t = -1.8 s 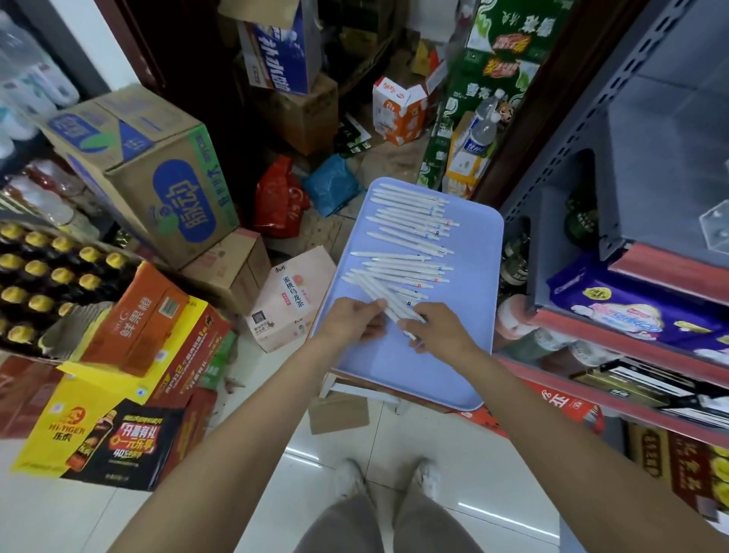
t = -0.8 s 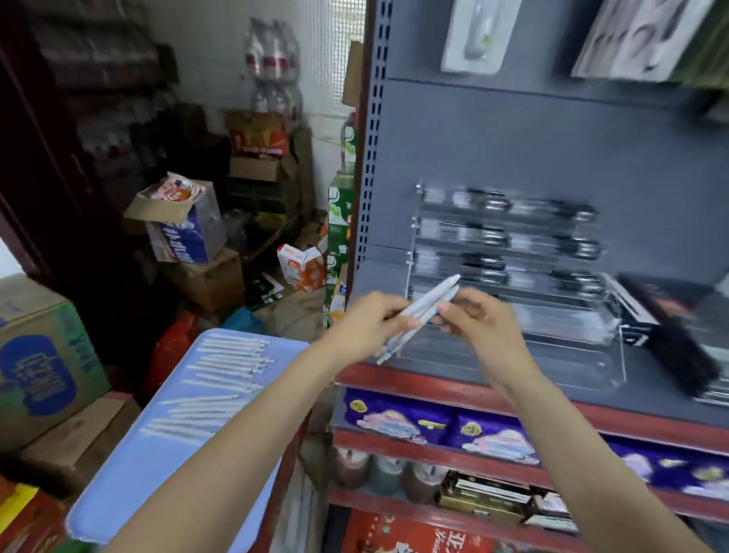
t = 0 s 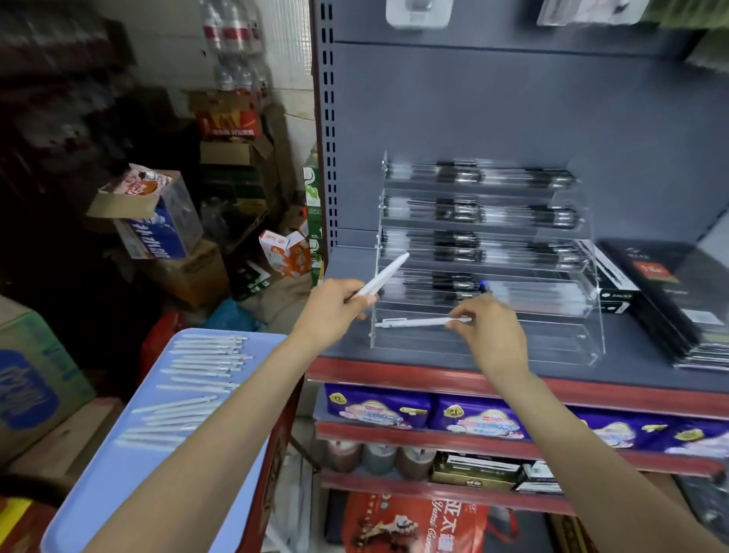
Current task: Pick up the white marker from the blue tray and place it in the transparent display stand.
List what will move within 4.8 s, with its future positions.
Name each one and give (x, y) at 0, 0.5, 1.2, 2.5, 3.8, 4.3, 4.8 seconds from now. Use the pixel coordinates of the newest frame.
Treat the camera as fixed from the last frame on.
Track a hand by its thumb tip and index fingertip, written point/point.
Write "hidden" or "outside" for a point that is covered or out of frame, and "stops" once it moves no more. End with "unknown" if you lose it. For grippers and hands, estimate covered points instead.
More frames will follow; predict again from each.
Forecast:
bunch of white markers: (376, 283) (389, 288) (365, 273) (428, 309) (406, 332) hidden hidden
white marker: (419, 323) (417, 327) (422, 337) (422, 337) (422, 337) hidden hidden
white marker: hidden hidden (454, 312) (422, 332) (422, 332) hidden hidden
left hand: (372, 292)/(371, 299) (381, 293)/(381, 298) (359, 287)/(366, 287) (378, 306)/(366, 272) (214, 383)/(222, 384) (118, 474)/(140, 425) (105, 454)/(120, 433)
right hand: (448, 320)/(449, 318) (449, 317)/(449, 310) (470, 310)/(470, 304) (477, 308)/(471, 299) (266, 381)/(254, 373) (170, 454)/(185, 422) (165, 454)/(183, 443)

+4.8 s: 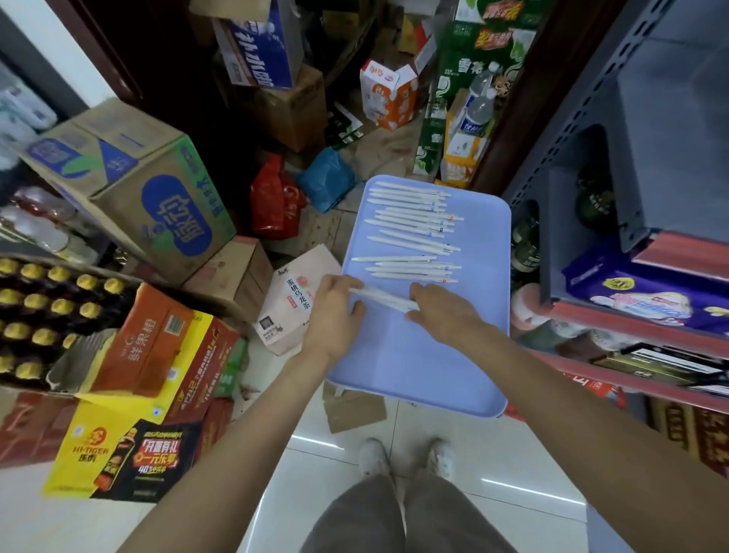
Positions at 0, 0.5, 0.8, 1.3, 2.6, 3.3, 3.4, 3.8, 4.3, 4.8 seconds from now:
bunch of white markers: (385, 299) (413, 281) (493, 245) outside outside outside outside outside outside outside
left hand: (354, 301)/(359, 282) (405, 275)/(410, 290) (495, 245)/(508, 250) outside outside outside outside outside outside outside
right hand: (407, 309)/(415, 301) (428, 300)/(440, 304) (488, 276)/(481, 246) outside outside outside outside outside outside outside

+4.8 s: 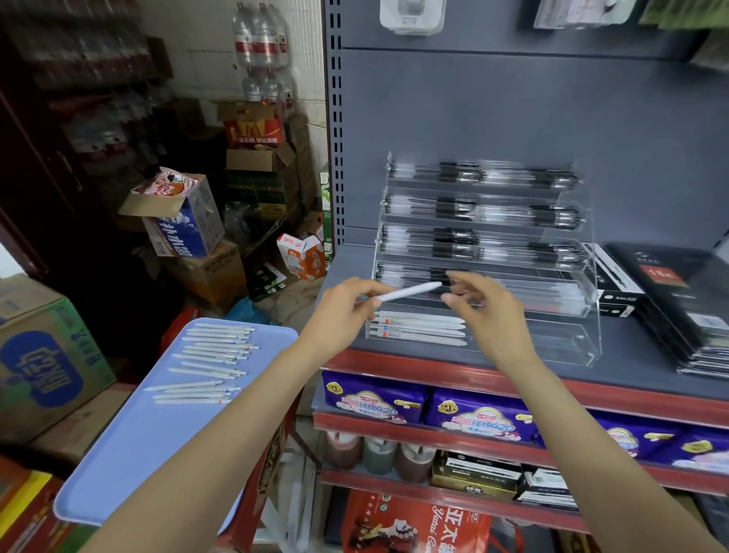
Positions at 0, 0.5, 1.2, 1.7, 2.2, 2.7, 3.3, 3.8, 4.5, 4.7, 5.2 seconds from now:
bunch of white markers: (401, 293) (418, 315) (408, 317) (393, 313) hidden hidden hidden hidden hidden hidden hidden
bunch of white markers: (190, 396) (190, 396) (190, 396) (189, 394) (188, 392) (192, 408) (195, 325) (249, 273) (357, 272) (360, 270) (363, 275)
white marker: hidden hidden hidden hidden hidden hidden hidden hidden (430, 300) (421, 303) (418, 313)
left hand: (376, 297)/(392, 287) (368, 314)/(361, 279) (366, 316)/(368, 303) (226, 339)/(229, 337) (151, 403)/(175, 386) (170, 406)/(179, 396) (202, 323)/(216, 329) (257, 279)/(250, 298) (359, 279)/(363, 289) stops
right hand: (444, 295)/(443, 275) (463, 314)/(456, 311) (437, 323)/(434, 324) (253, 333)/(243, 328) (203, 400)/(216, 380) (205, 412)/(222, 398) (208, 347)/(201, 359) (275, 259)/(276, 248) (472, 294)/(470, 294) (453, 300)/(456, 298) (451, 319)/(452, 318)

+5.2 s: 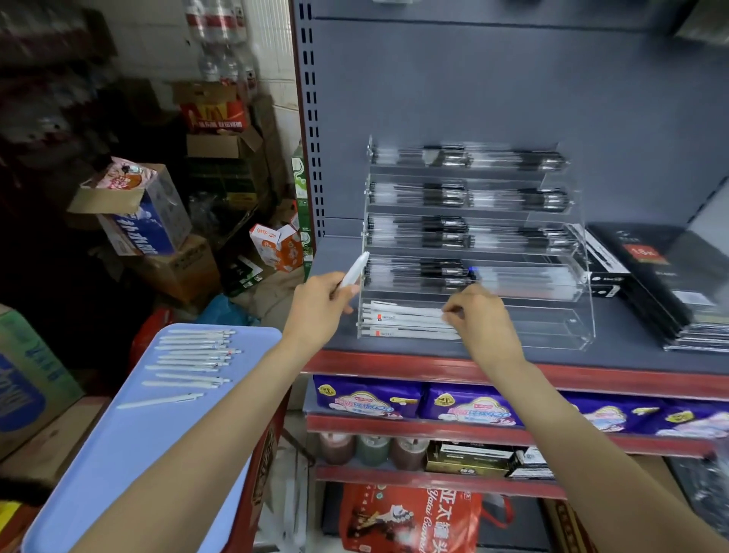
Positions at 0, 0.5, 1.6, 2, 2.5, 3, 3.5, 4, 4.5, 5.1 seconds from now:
bunch of white markers: (352, 274) (404, 305) (361, 288) (384, 297) (413, 309) (409, 309) (402, 308) hidden hidden hidden
bunch of white markers: (179, 384) (179, 384) (179, 384) (179, 384) (179, 384) (179, 384) (179, 384) (179, 384) (166, 397) (174, 373)
left hand: (352, 281)/(355, 287) (406, 311)/(408, 320) (366, 288)/(362, 266) (385, 296)/(391, 273) (365, 305)/(356, 275) (365, 305)/(360, 282) (268, 323)/(272, 315) (115, 403)/(131, 382) (141, 395)/(132, 381) (169, 359)/(181, 363)
right hand: (445, 312)/(446, 311) (429, 302)/(418, 293) (444, 309)/(439, 312) (415, 304)/(412, 282) (463, 311)/(457, 307) (450, 318)/(445, 317) (299, 316)/(292, 306) (188, 390)/(207, 364) (170, 410)/(182, 399) (161, 395)/(162, 395)

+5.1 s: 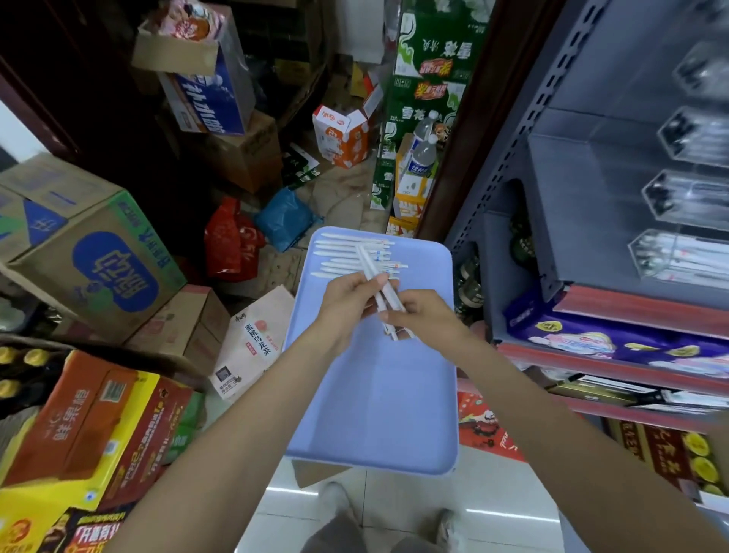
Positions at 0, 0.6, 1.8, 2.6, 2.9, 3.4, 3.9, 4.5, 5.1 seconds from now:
bunch of white markers: (382, 291) outside outside outside outside outside outside outside outside
left hand: (383, 277)/(392, 282) outside outside outside outside outside outside outside outside
right hand: (380, 316)/(382, 316) outside outside outside outside outside outside outside outside

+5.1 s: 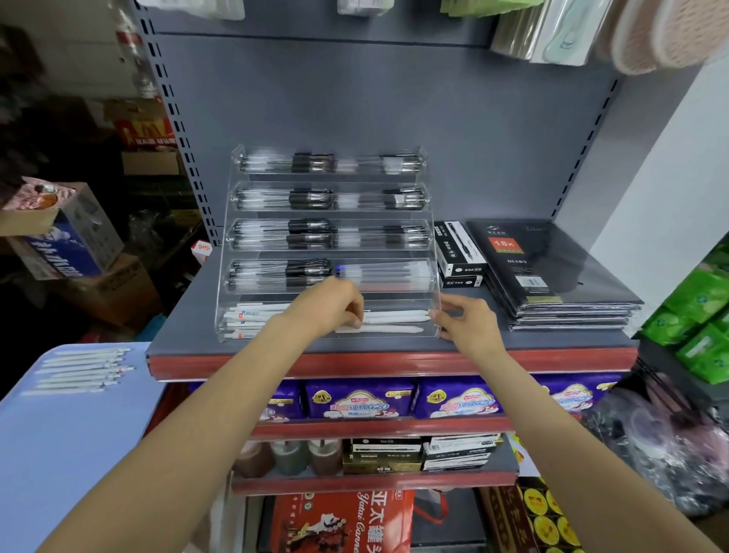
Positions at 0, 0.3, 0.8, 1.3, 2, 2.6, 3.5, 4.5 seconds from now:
bunch of white markers: (74, 382) (74, 382) (74, 382) (81, 384) (88, 386) (87, 398) (88, 268) (369, 294)
left hand: (357, 322)/(358, 322) (368, 321)/(368, 309) (358, 297)/(359, 293) (48, 338)/(57, 337) (24, 415)/(44, 376) (24, 406)/(44, 379) (72, 276)/(88, 279) (368, 312)/(356, 310)
right hand: (428, 310)/(432, 293) (429, 311)/(434, 294) (409, 288)/(408, 266) (64, 342)/(60, 330) (82, 386)/(100, 364) (75, 406)/(100, 393) (89, 297)/(116, 290) (432, 304)/(442, 283)

